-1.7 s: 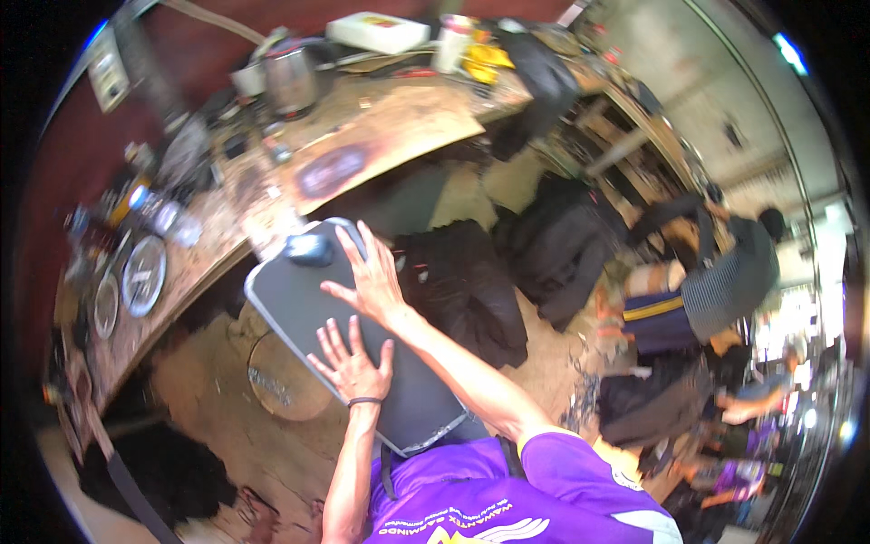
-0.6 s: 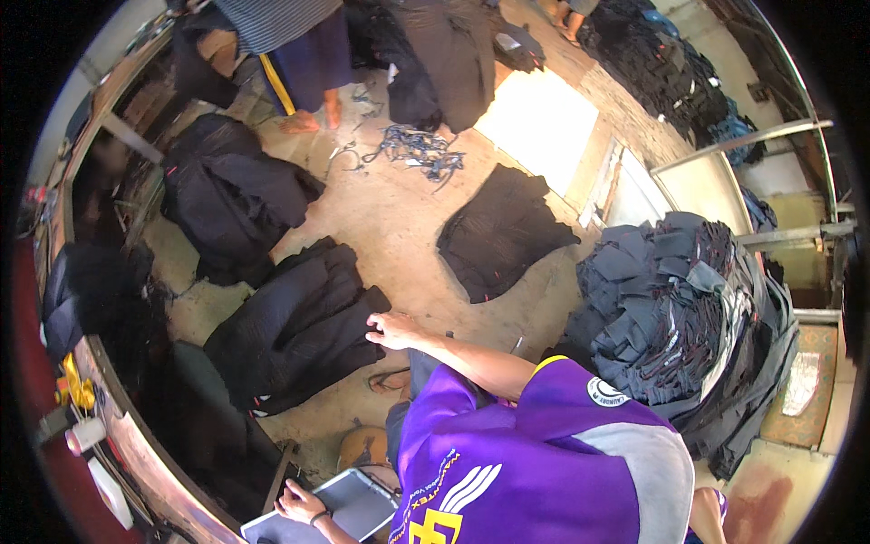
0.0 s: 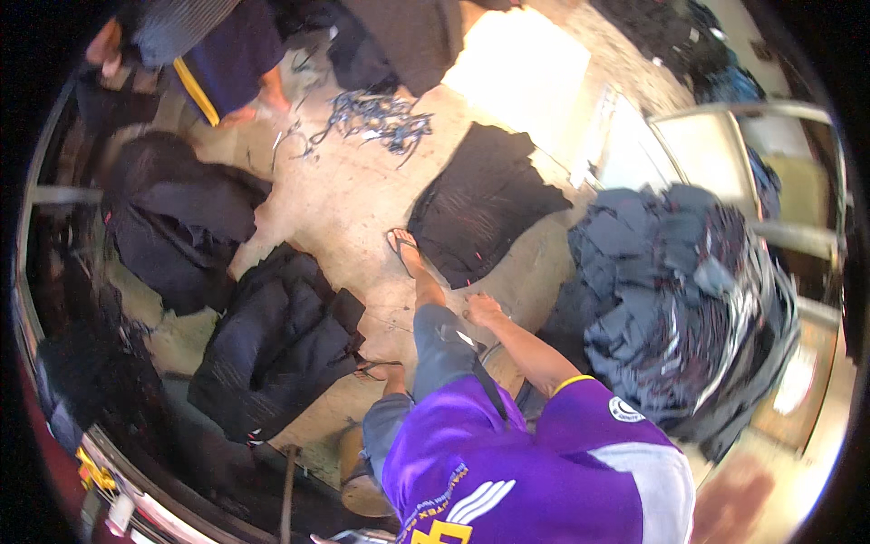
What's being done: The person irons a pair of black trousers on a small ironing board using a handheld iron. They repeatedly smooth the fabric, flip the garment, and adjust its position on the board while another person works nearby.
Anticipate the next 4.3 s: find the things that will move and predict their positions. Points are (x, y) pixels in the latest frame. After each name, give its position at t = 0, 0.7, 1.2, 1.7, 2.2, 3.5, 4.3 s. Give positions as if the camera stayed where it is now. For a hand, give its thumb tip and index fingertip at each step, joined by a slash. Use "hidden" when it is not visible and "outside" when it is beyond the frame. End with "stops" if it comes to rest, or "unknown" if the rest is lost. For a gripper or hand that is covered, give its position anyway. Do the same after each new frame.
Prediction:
stack of black trousers: (483, 204) (483, 204) (495, 209) (507, 200) (409, 201) (408, 508) (404, 500)
left hand: (315, 496)/(310, 497) (389, 472)/(383, 486) (400, 484)/(391, 499) (383, 536)/outside (359, 518)/(352, 537) (405, 486)/(413, 487) (407, 454)/(409, 450)
right hand: (462, 314)/(467, 299) (444, 216)/(420, 204) (473, 242)/(462, 233) (519, 228)/(505, 218) (462, 224)/(451, 209) outside (404, 526)/(391, 536)

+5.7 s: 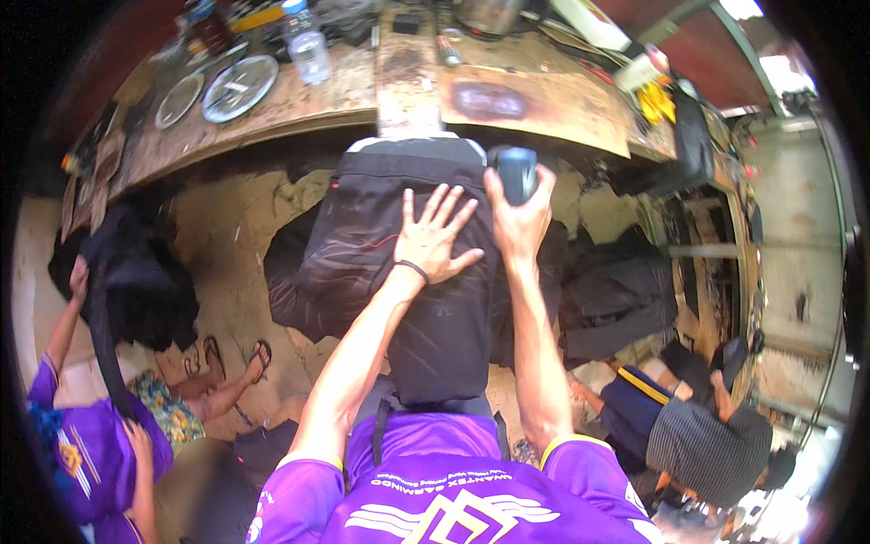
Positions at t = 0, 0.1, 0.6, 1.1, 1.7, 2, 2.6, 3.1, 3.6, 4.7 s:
blue handheld iron block: (514, 174) (533, 240) (506, 244) (499, 199) (462, 307) (463, 307) (506, 255) (488, 238) (427, 326) (415, 267)
left hand: (478, 253)/(473, 201) (473, 244)/(468, 198) (368, 321)/(379, 315) (373, 250)/(364, 274) (464, 252)/(441, 208) (421, 255)/(410, 227) (454, 217)/(443, 166) (459, 210)/(441, 142) (452, 203)/(445, 171) (471, 202)/(448, 177)
right hand: (488, 174)/(529, 162) (508, 228)/(548, 217) (481, 246)/(518, 238) (479, 204)/(512, 200) (440, 312)/(473, 291) (443, 307)/(479, 288) (490, 245)/(514, 237) (490, 209)/(485, 210) (406, 336)/(420, 301) (415, 295)/(419, 264)

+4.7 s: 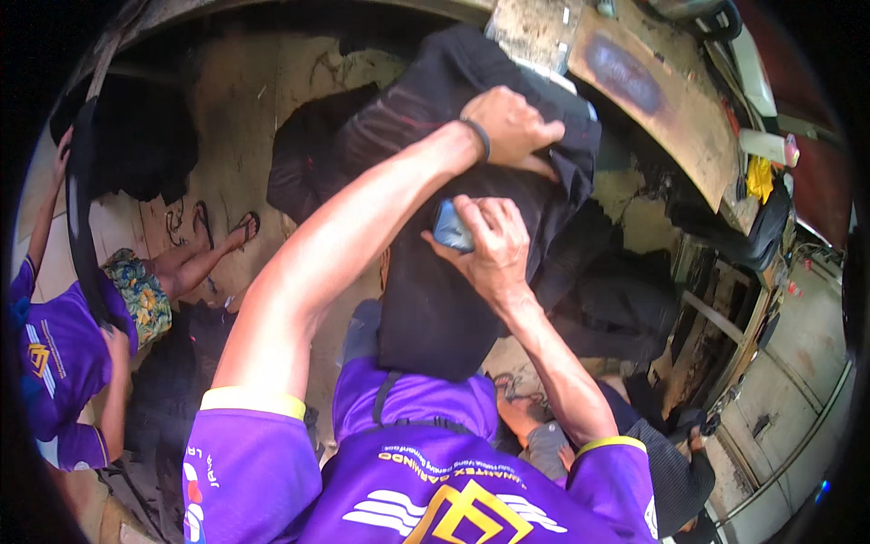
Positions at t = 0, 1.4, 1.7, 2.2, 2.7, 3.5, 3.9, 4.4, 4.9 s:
blue handheld iron block: (454, 226) (465, 260) (446, 281) (441, 243) (426, 331) (441, 427) (475, 415) (491, 259) (545, 126)
black trousers: (455, 197) (465, 211) (473, 211) (460, 204) (460, 227) (431, 307) (448, 312) (439, 267) (465, 220)
left hand: (550, 175)/(537, 131) (539, 160)/(525, 123) (544, 163)/(529, 125) (549, 171)/(532, 129) (544, 165)/(526, 120) (525, 240)/(501, 214) (336, 258)/(323, 241) (410, 180)/(372, 160) (461, 88)/(419, 42)
right hand: (437, 249)/(458, 219) (442, 280)/(471, 260) (429, 319)/(441, 277) (423, 295)/(434, 259) (409, 328)/(436, 306) (422, 429)/(433, 418) (462, 417)/(494, 385) (472, 258)/(523, 217) (544, 106)/(583, 109)

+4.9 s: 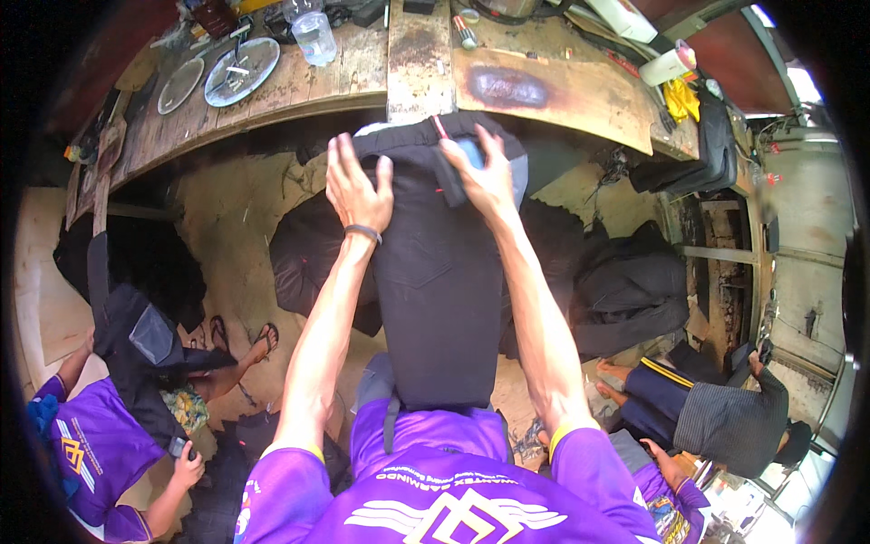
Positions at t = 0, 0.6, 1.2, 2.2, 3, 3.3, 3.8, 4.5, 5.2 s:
blue handheld iron block: (462, 160) (503, 176) (468, 243) (466, 309) (439, 362) (432, 388) (423, 312) (481, 408) (486, 437)
black trousers: (432, 258) (435, 249) (428, 246) (436, 255) (438, 256) (441, 246) (442, 242) (443, 255) (413, 349)
left hand: (390, 160)/(349, 137) (471, 162)/(425, 102) (465, 159)/(433, 123) (472, 144)/(435, 117) (472, 143)/(432, 124) (485, 145)/(451, 121) (492, 136)/(462, 97) (488, 133)/(457, 89) (365, 318)/(356, 296)
right hand: (449, 146)/(488, 133) (507, 146)/(502, 166) (451, 244)/(473, 224) (450, 310)/(465, 289) (425, 360)/(434, 338) (420, 373)/(429, 353) (411, 326)/(421, 306) (461, 405)/(493, 378) (464, 436)/(498, 392)

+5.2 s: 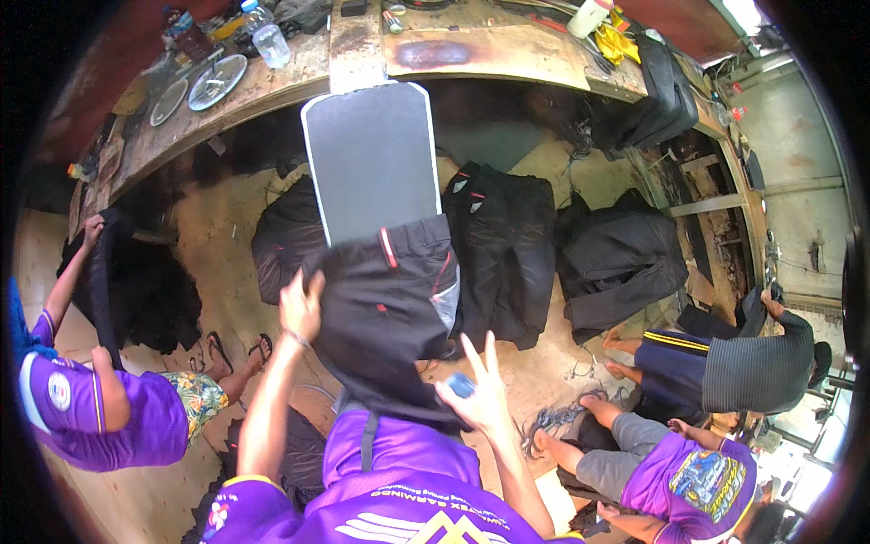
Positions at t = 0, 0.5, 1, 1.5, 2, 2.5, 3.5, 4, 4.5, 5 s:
blue handheld iron block: (459, 388) (463, 309) (465, 166) (368, 244) (401, 183) (441, 191) (369, 263) (359, 216) (346, 295) (346, 305)
black trousers: (383, 313) (383, 283) (384, 207) (380, 194) (371, 185) (358, 172) (373, 192) (368, 178) (373, 192) (372, 187)
left hand: (323, 268)/(317, 254) (399, 309)/(363, 251) (402, 147)/(377, 89) (411, 157)/(419, 112) unknown
right hand: (435, 388)/(467, 335) (446, 275)/(463, 261) (464, 135)/(456, 151) (357, 252)/(378, 212) (388, 162)/(403, 170) (463, 153)/(454, 163) (349, 274)/(373, 241) (347, 229)/(368, 201) (335, 298)/(347, 267) (336, 317)/(348, 287)

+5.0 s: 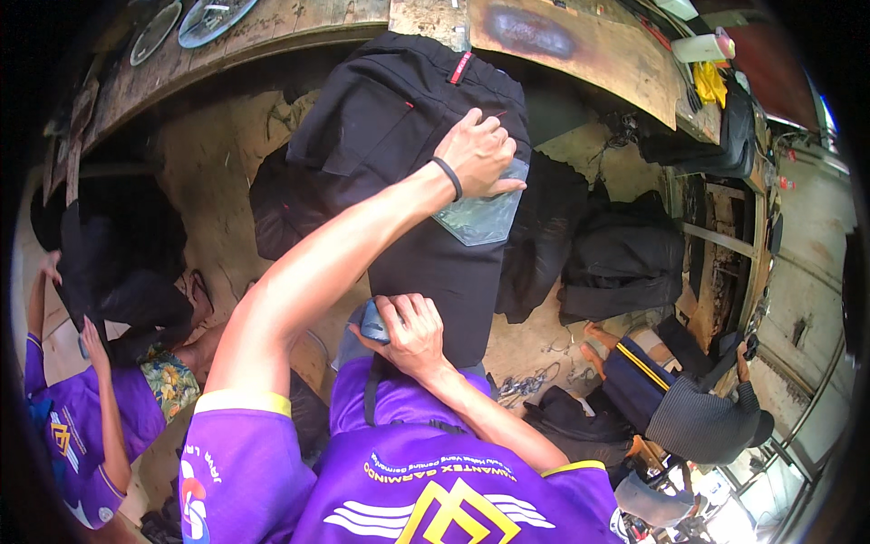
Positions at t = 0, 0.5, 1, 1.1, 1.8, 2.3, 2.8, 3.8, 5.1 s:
blue handheld iron block: (374, 322) (389, 279) (395, 327) (400, 351) (416, 363) (441, 249) (447, 285) (448, 377) (469, 126)
black trousers: (421, 190) (415, 199) (421, 213) (416, 207) (424, 214) (412, 207) (416, 204) (426, 227) (432, 219)
left hand: (520, 183)/(491, 152) (517, 176)/(479, 143) (521, 177)/(478, 145) (518, 176)/(475, 143) (516, 164)/(480, 134) (509, 162)/(462, 134) (510, 160)/(466, 134) (521, 161)/(481, 129) (361, 87)/(355, 105)
right hand: (360, 331)/(379, 304) (383, 304)/(399, 274) (384, 325)/(399, 296) (386, 354)/(393, 323) (400, 360)/(417, 334) (416, 281)/(436, 254) (434, 291)/(454, 274) (447, 373)/(458, 344) (474, 95)/(496, 83)

